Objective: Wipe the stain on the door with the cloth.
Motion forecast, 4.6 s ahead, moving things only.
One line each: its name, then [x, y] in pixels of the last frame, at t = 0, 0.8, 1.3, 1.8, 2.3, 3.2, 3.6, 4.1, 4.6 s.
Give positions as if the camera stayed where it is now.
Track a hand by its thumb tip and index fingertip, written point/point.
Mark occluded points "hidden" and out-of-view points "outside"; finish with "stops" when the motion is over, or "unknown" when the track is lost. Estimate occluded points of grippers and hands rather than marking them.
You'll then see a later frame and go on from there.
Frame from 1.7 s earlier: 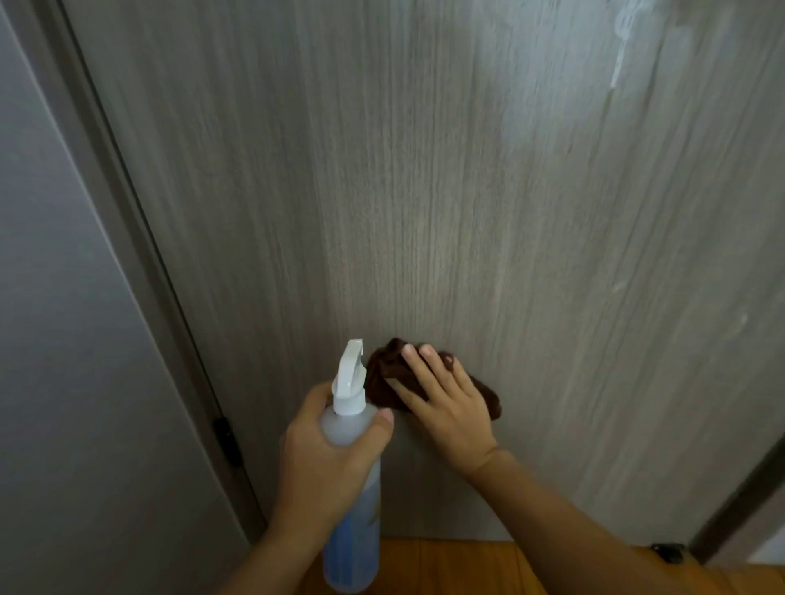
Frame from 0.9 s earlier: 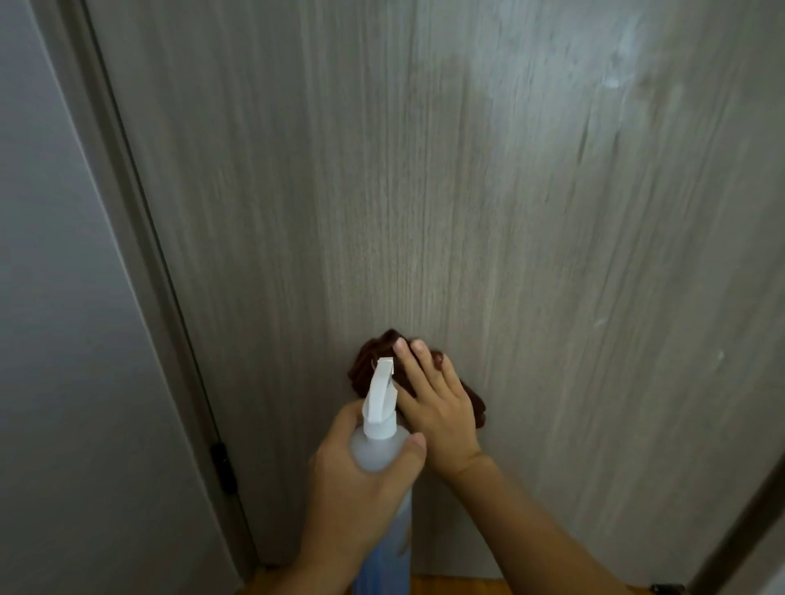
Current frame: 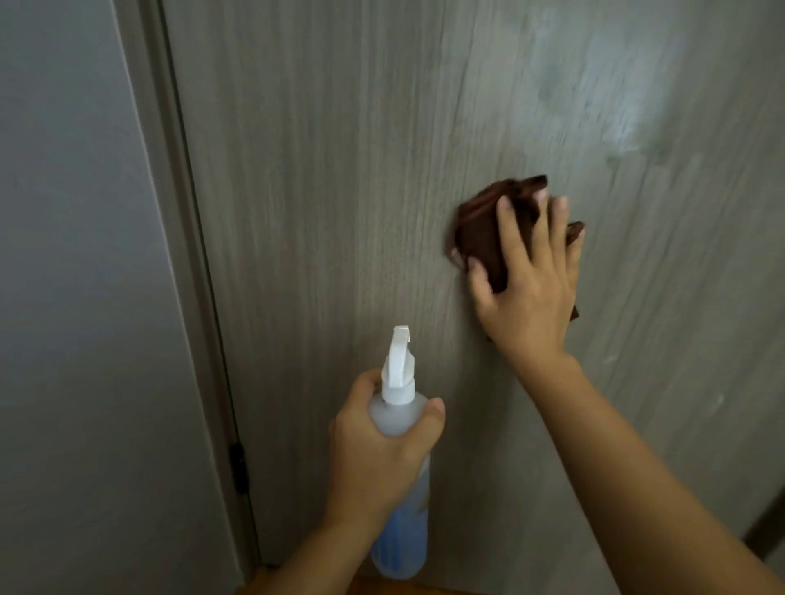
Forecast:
spray bottle with blue cleaner: [400, 456] [539, 372] [642, 383] [699, 383] [728, 381] [717, 494] [721, 518] [706, 498] [615, 480]
dark brown cloth: [513, 245] [729, 167] outside outside outside outside outside stops
left hand: [438, 404]/[411, 390] [588, 321]/[553, 308] [709, 341]/[655, 314] [779, 348]/[711, 317] outside/[757, 321] outside/[746, 440] outside/[744, 472] [771, 475]/[717, 445] [664, 450]/[618, 423]
right hand: [482, 252]/[514, 200] [694, 189]/[728, 119] [737, 202]/[776, 130] [784, 135]/outside outside outside outside stops

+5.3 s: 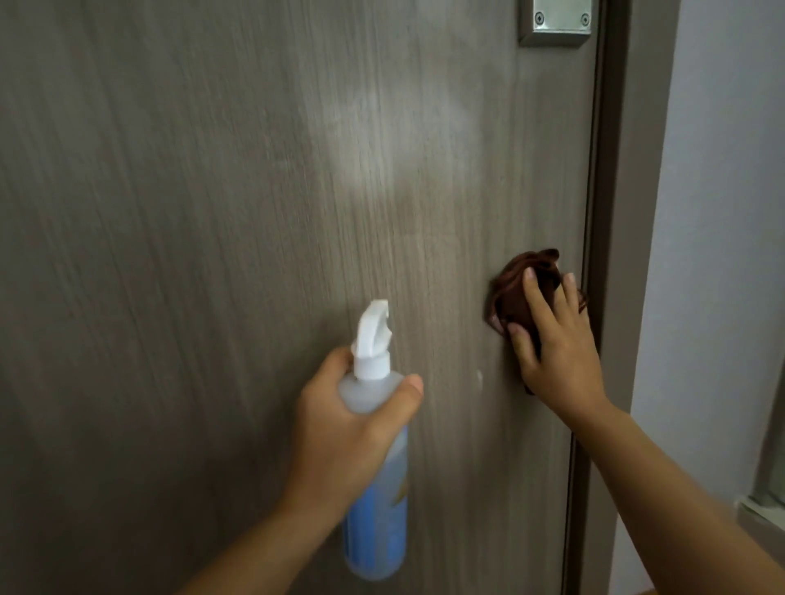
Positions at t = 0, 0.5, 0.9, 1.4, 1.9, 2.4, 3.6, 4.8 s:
spray bottle with blue cleaner: [374, 442] [336, 344] [315, 341] [277, 345] [290, 349] [309, 351] [271, 367] [7, 514]
dark brown cloth: [534, 307] [527, 348] [462, 364] [504, 352] [544, 353] [527, 350] [415, 345] [318, 323]
left hand: [415, 383]/[387, 375] [394, 302]/[374, 282] [376, 311]/[357, 277] [345, 316]/[326, 274] [363, 315]/[326, 279] [366, 309]/[335, 286] [335, 332]/[310, 301] [113, 431]/[42, 402]
right hand: [517, 323]/[535, 273] [506, 359]/[541, 314] [441, 378]/[467, 329] [480, 356]/[521, 320] [525, 358]/[560, 319] [506, 359]/[537, 314] [393, 364]/[414, 313] [288, 339]/[309, 277]

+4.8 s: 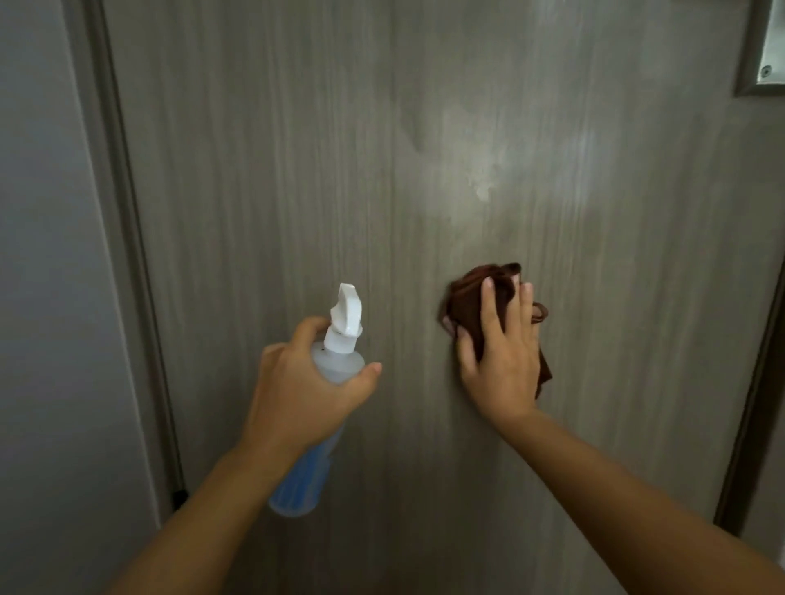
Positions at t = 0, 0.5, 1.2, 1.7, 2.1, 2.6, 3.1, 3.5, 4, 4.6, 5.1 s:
spray bottle with blue cleaner: [323, 402] [224, 442] [189, 487] [146, 533] [118, 567] [124, 592] [203, 566] [220, 572] [224, 575] [290, 549] [351, 544]
dark brown cloth: [493, 321] [461, 349] [357, 350] [279, 439] [222, 418] [266, 508] [320, 511] [338, 462] [372, 514] [412, 454] [412, 528]
left hand: [377, 367]/[342, 338] [287, 393]/[247, 359] [240, 443]/[203, 410] [199, 496]/[151, 464] [170, 551]/[109, 519] [175, 577]/[123, 539] [244, 550]/[203, 509] [261, 551]/[220, 511] [271, 548]/[228, 507] [328, 531]/[291, 488] [391, 531]/[349, 482]
right hand: [465, 330]/[493, 283] [443, 368]/[450, 318] [344, 371]/[322, 327] [272, 464]/[236, 435] [209, 431]/[172, 398] [255, 536]/[210, 523] [315, 539]/[272, 515] [330, 483]/[310, 441] [369, 536]/[344, 495] [399, 475]/[402, 426] [401, 562]/[391, 509]

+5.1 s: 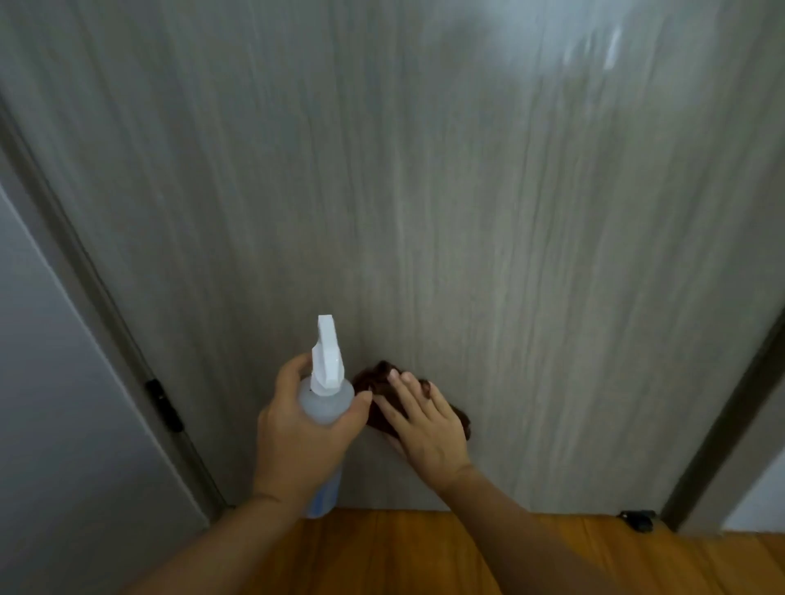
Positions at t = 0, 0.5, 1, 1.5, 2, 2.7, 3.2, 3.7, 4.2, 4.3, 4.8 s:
spray bottle with blue cleaner: [325, 415] [417, 398] [503, 396] [515, 405] [439, 423] [299, 458] [197, 506] [145, 517] [137, 509] [144, 505] [206, 475]
dark brown cloth: [405, 402] [501, 379] [641, 388] [690, 425] [613, 431] [455, 412] [314, 414] [229, 435] [270, 453] [286, 449] [338, 422]
left hand: [369, 401]/[322, 355] [460, 397]/[419, 343] [549, 405]/[502, 344] [560, 412]/[513, 355] [478, 425]/[434, 373] [342, 448]/[292, 407] [246, 486]/[191, 460] [204, 495]/[141, 477] [183, 486]/[125, 462] [190, 481]/[131, 457] [251, 451]/[191, 421]
right hand: [395, 433]/[381, 384] [475, 394]/[510, 351] [607, 397]/[660, 361] [654, 425]/[709, 396] [581, 426]/[631, 406] [425, 412]/[464, 387] [288, 420]/[320, 386] [223, 448]/[204, 418] [250, 480]/[217, 452] [282, 474]/[240, 444] [341, 449]/[303, 404]

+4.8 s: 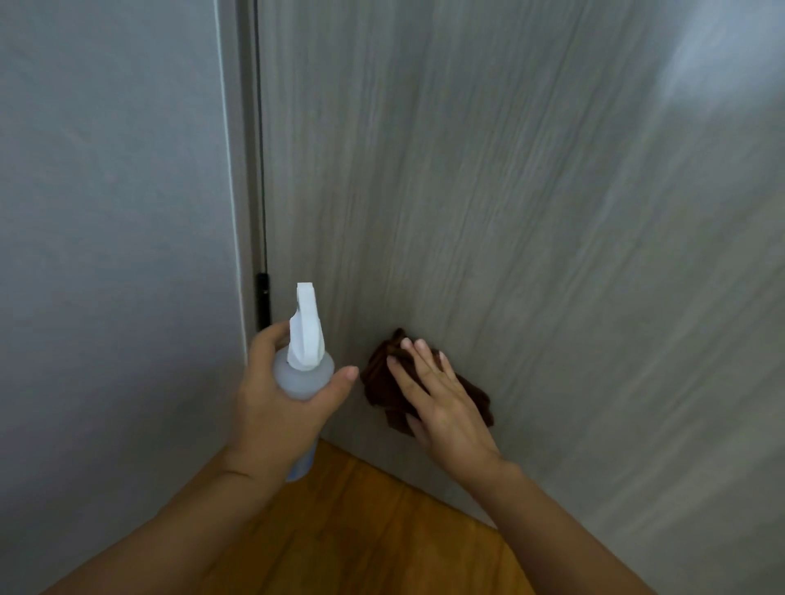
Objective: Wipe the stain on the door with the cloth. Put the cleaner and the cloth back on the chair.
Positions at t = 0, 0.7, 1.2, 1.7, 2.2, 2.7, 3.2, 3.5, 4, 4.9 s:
spray bottle with blue cleaner: [303, 383] [362, 390] [404, 336] [413, 313] [506, 26] hidden hidden hidden hidden hidden
dark brown cloth: [421, 385] [491, 370] [567, 385] [571, 395] [669, 147] outside hidden hidden hidden hidden
left hand: [352, 379]/[302, 325] [421, 390]/[357, 322] [481, 333]/[424, 257] [491, 322]/[435, 239] [597, 42]/outside unknown
right hand: [412, 412]/[395, 353] [485, 392]/[465, 337] [571, 371]/[589, 320] [554, 376]/[563, 336] [655, 112]/[649, 93] unknown

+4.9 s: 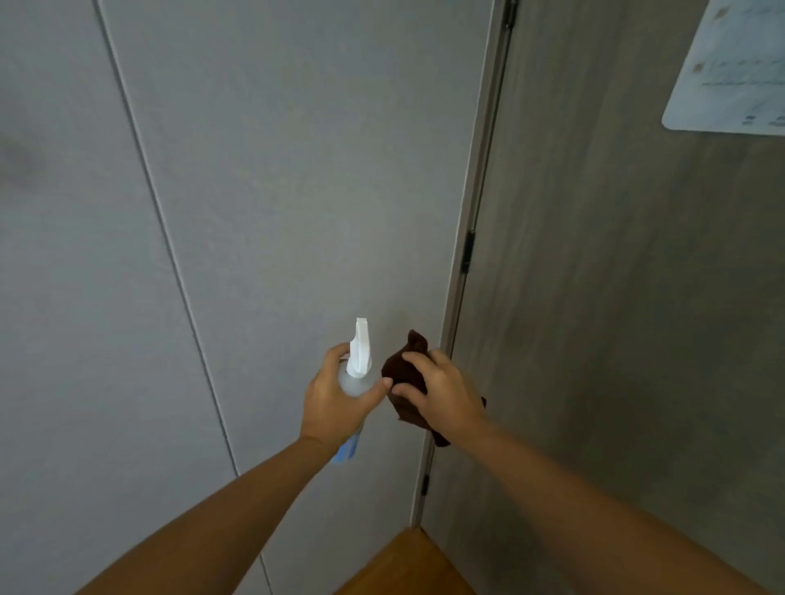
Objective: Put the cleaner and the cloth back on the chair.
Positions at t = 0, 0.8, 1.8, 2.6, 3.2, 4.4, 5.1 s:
spray bottle with blue cleaner: [355, 393] outside hidden hidden hidden hidden hidden
dark brown cloth: [417, 385] outside outside hidden hidden hidden hidden
left hand: [390, 383]/[356, 347] outside unknown
right hand: [396, 385]/[405, 355] outside unknown

